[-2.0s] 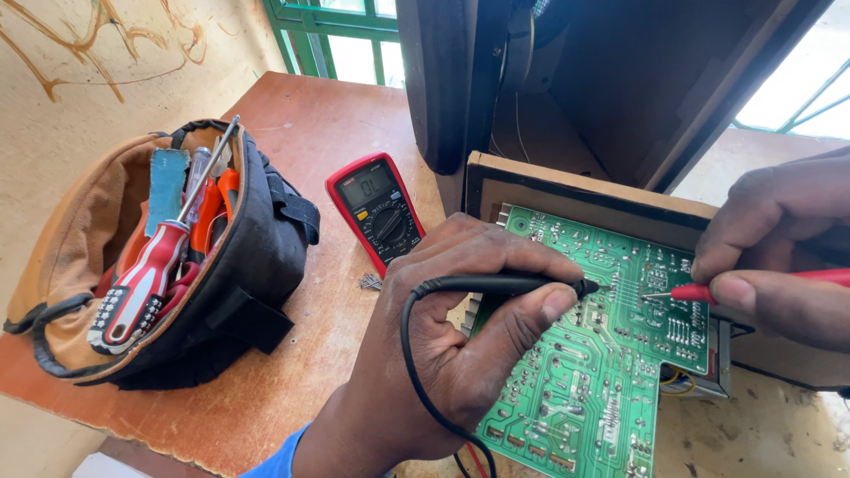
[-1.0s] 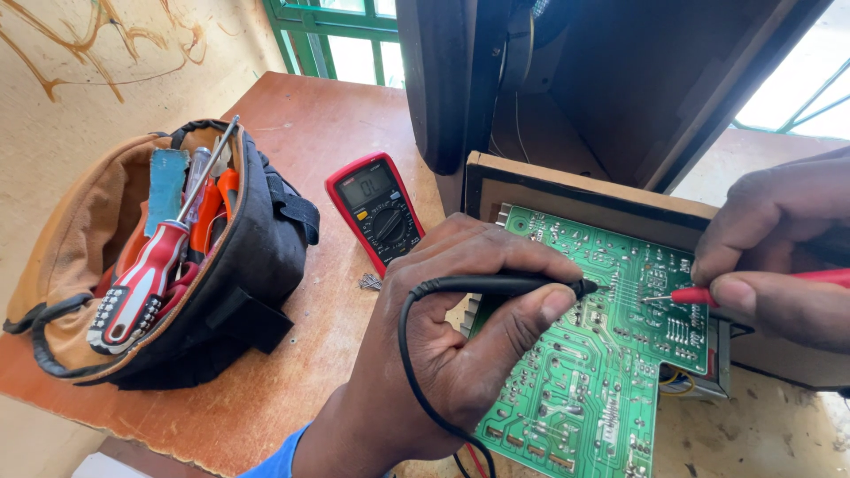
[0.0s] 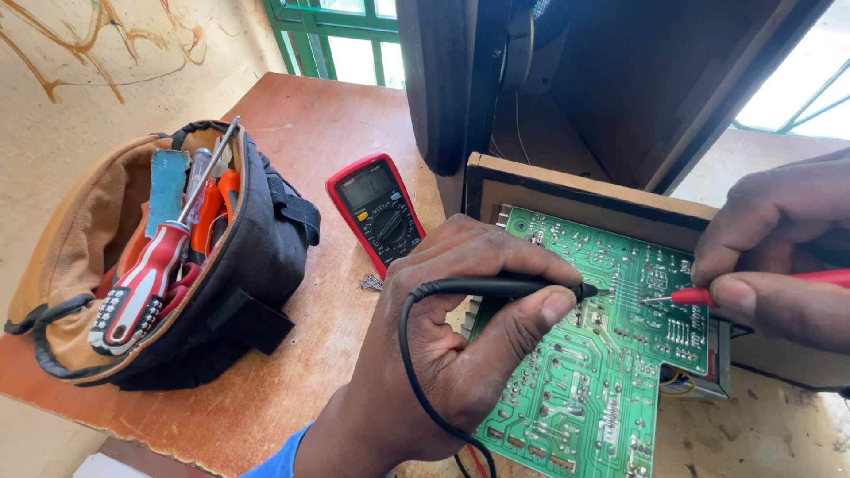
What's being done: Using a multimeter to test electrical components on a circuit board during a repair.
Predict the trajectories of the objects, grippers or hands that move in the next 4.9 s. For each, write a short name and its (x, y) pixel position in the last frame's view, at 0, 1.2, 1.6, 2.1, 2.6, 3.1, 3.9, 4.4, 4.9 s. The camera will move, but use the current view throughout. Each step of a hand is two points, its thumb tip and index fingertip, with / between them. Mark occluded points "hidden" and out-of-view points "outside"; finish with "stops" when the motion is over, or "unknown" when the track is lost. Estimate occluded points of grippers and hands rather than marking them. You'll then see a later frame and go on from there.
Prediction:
black multimeter probe: (510, 287) (509, 288) (506, 289) (507, 289) (590, 437) (587, 431) (583, 436) (600, 440) (600, 446)
red multimeter probe: (794, 281) (792, 282) (793, 286) (794, 286) (808, 289) (822, 293) (807, 297) (827, 290) (827, 293)
left hand: (566, 296)/(573, 283) (566, 297)/(573, 287) (566, 297)/(570, 288) (569, 297)/(572, 292) (678, 399)/(679, 369) (676, 382)/(664, 356) (674, 383)/(664, 356) (681, 386)/(673, 372) (679, 390)/(672, 375)

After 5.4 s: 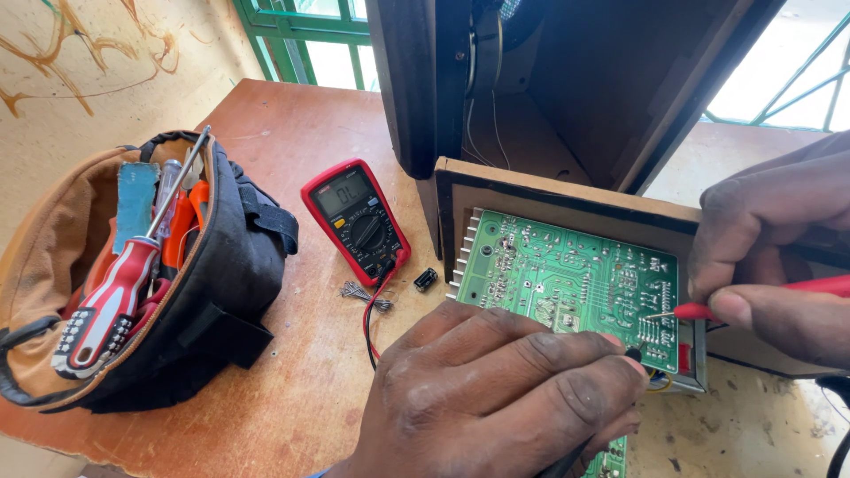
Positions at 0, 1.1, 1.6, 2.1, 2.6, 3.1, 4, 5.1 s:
black multimeter probe: (568, 459) (571, 464) (580, 465) (585, 466) (654, 367) (654, 362) (561, 398) (501, 431)
red multimeter probe: (794, 291) (797, 291) (798, 286) (799, 287) (803, 285) (804, 288) (791, 295) (757, 324)
left hand: (645, 401)/(640, 379) (642, 396)/(643, 382) (648, 401)/(645, 389) (645, 396)/(649, 387) (655, 409)/(655, 394) (648, 398)/(660, 388) (545, 450)/(536, 410) outside/(479, 449)
right hand: (690, 303)/(715, 319) (692, 306)/(716, 317) (692, 302)/(717, 313) (697, 301)/(721, 313) (697, 303)/(723, 313) (699, 305)/(728, 317) (724, 260)/(731, 264) (651, 305)/(653, 297)

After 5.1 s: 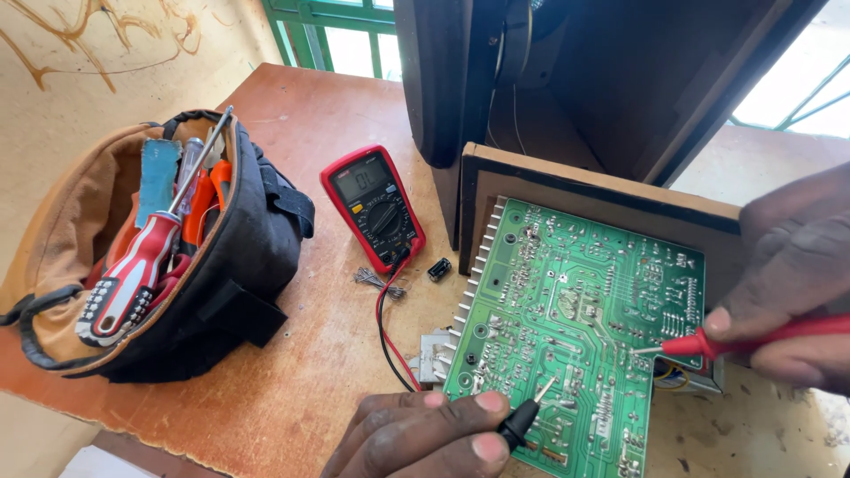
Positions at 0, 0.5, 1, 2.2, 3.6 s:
red multimeter probe: (781, 332) (775, 351) (772, 339) (774, 346) (768, 363)
right hand: (670, 307)/(672, 300) (751, 371)/(694, 328) (746, 376)/(689, 319) (717, 364)/(696, 335) (689, 370)/(678, 338)

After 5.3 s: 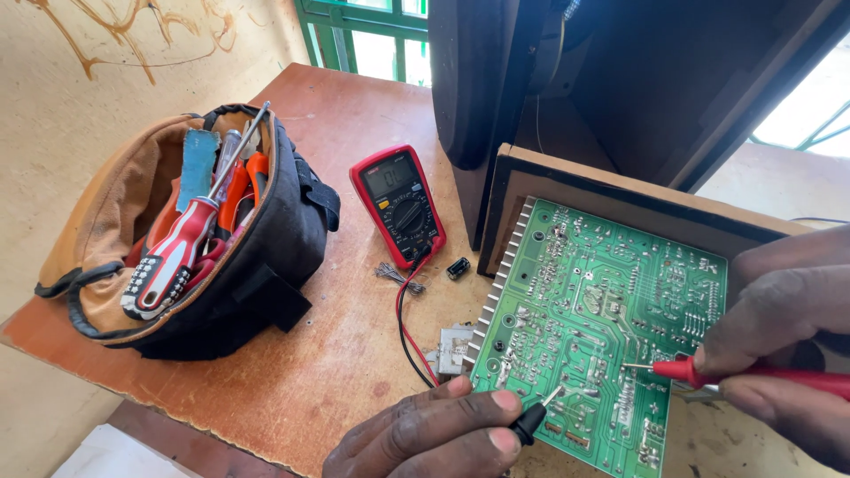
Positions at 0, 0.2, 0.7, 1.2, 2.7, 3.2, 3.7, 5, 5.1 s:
black multimeter probe: (526, 425) (526, 422) (525, 421) (530, 425) (538, 421) (488, 425) (464, 427) (473, 431) (473, 430)
red multimeter probe: (770, 377) (770, 360) (763, 341) (749, 320) (735, 308) (714, 291) (704, 297) (707, 313) (707, 312)
left hand: (492, 472)/(507, 434) (498, 469)/(509, 438) (501, 473)/(507, 431) (501, 462)/(513, 440) (510, 452)/(531, 437) (479, 476)/(470, 436) (478, 449)/(463, 418) (485, 454)/(475, 423) (487, 455)/(475, 423)
right hand: (738, 367)/(699, 346) (714, 395)/(696, 358) (696, 296)/(727, 318) (663, 306)/(719, 347) (681, 299)/(691, 332) (703, 315)/(642, 272) (696, 321)/(636, 272) (694, 340)/(628, 293) (692, 338)/(628, 293)

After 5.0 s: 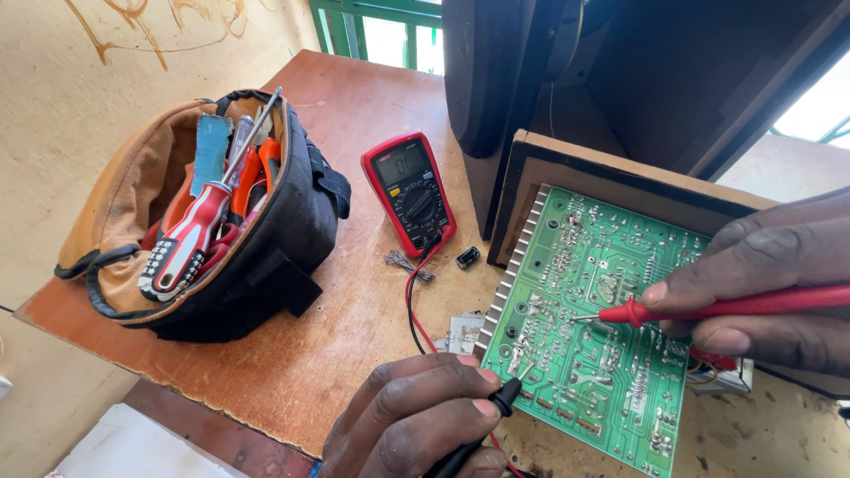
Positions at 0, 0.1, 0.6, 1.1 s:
black multimeter probe: (489, 416) (489, 415) (515, 398) (468, 386)
red multimeter probe: (730, 304) (731, 304) (724, 270) (715, 247)
left hand: (501, 439)/(491, 408) (502, 440)/(491, 408) (523, 428)/(511, 402) (531, 330)/(531, 303)
right hand: (715, 332)/(648, 283) (713, 330)/(647, 284) (705, 303)/(659, 260) (660, 269)/(637, 215)

